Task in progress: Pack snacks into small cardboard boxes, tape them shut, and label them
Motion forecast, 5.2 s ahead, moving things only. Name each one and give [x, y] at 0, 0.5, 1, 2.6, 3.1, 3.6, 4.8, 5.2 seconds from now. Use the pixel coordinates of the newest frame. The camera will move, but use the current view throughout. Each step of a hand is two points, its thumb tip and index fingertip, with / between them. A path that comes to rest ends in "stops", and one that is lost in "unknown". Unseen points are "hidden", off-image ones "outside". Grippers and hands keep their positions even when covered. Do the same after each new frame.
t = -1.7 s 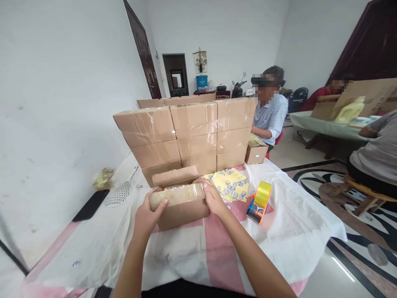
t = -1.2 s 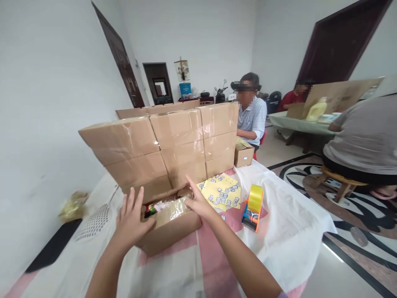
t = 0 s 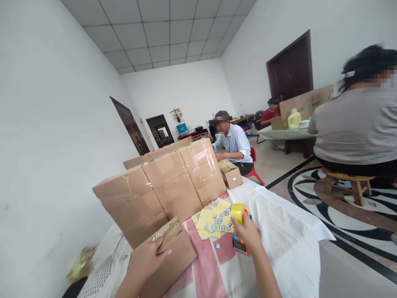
small cardboard box: [166, 258] [163, 248] [157, 259] [157, 259] [157, 259] [157, 259] [164, 262] [164, 262]
tape dispenser with yellow roll: [241, 228] [230, 231] [217, 244] hidden [253, 227] [243, 229] [239, 225] [239, 225]
strip of clear tape: hidden hidden hidden hidden hidden [144, 227] [158, 247] [151, 244]
left hand: [167, 248]/[166, 240] [181, 241]/[169, 239] [192, 258]/[193, 249] [195, 248]/[195, 247] unknown
right hand: [232, 216]/[238, 220] [234, 218]/[231, 212] [221, 229]/[219, 221] unknown

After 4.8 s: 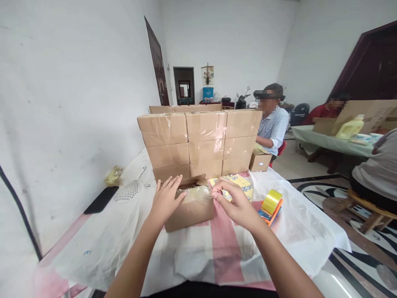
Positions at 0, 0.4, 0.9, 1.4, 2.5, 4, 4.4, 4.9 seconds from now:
small cardboard box: [189, 205] [188, 205] [188, 206] [187, 204] [186, 198] [191, 212] [194, 206] [194, 206]
strip of clear tape: [209, 196] [188, 189] [186, 192] stops
small blue-edged label sticker: hidden hidden hidden hidden hidden [229, 196] [227, 205] [225, 214]
left hand: [183, 192]/[183, 178] [186, 205]/[181, 188] [186, 208]/[188, 195] [185, 210]/[189, 199] [189, 209]/[190, 197] [173, 211]/[177, 212] [221, 209]/[228, 210] [223, 216]/[224, 214]
right hand: [213, 191]/[216, 199] [191, 184]/[195, 188] [189, 189]/[190, 191] [210, 179]/[208, 177] [236, 190]/[234, 188] [232, 193]/[231, 191] [232, 203]/[230, 202] [226, 218]/[226, 218]

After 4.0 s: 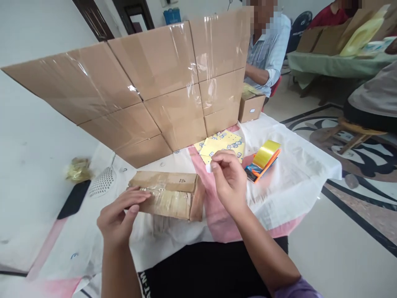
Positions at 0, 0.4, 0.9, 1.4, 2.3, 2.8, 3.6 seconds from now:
small cardboard box: [167, 195] [162, 194] [162, 194] [174, 194] stops
small blue-edged label sticker: [209, 168] [209, 182] [207, 194] [212, 189] [198, 199] stops
left hand: [140, 203]/[146, 202] [202, 187]/[211, 187] [205, 196]/[206, 192] [162, 170]/[158, 167] [164, 173]/[162, 167] stops
right hand: [214, 162]/[212, 161] [214, 178]/[211, 178] [210, 197]/[209, 199] [216, 186]/[216, 190] [200, 199]/[200, 201] [199, 197]/[198, 199] [190, 222]/[195, 192]

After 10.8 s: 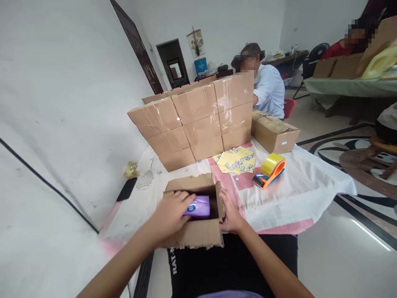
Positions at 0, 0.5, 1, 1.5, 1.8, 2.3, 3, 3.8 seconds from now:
purple soft pack: [197, 207] [193, 211] [196, 204] [196, 198] [184, 189] [190, 206] [200, 202] [198, 202]
left hand: [189, 211]/[194, 194] [194, 220]/[199, 199] [199, 212]/[206, 195] [190, 203]/[192, 185] [171, 183]/[167, 168] [196, 184]/[204, 183] [199, 210]/[207, 197] [160, 200]/[168, 192]

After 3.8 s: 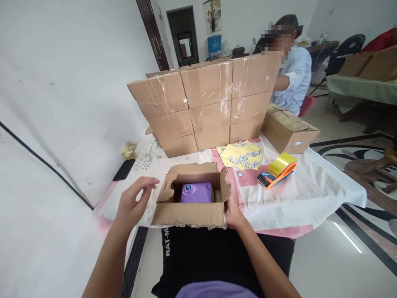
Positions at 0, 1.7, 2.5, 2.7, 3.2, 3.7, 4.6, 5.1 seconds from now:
tape dispenser with yellow roll: [278, 171] [268, 188] [255, 191] [253, 191] [266, 216] [365, 267] [265, 169] [265, 169]
small cardboard box with ragged flap: [194, 196] [194, 186] stops
strip of clear tape: hidden hidden hidden hidden [250, 248] [193, 222] [193, 203] [193, 217]
left hand: [157, 188]/[166, 181] [224, 212]/[226, 199] [247, 207]/[247, 210] [247, 204]/[247, 210] [259, 243]/[254, 255] [191, 212]/[192, 217] [190, 194]/[195, 197] [191, 206]/[198, 205]
right hand: [209, 212]/[219, 181] [275, 182]/[264, 180] [263, 190]/[257, 201] [261, 186]/[257, 196] [296, 202]/[282, 215] outside/[352, 230] [193, 188]/[193, 186] [191, 197]/[185, 201]

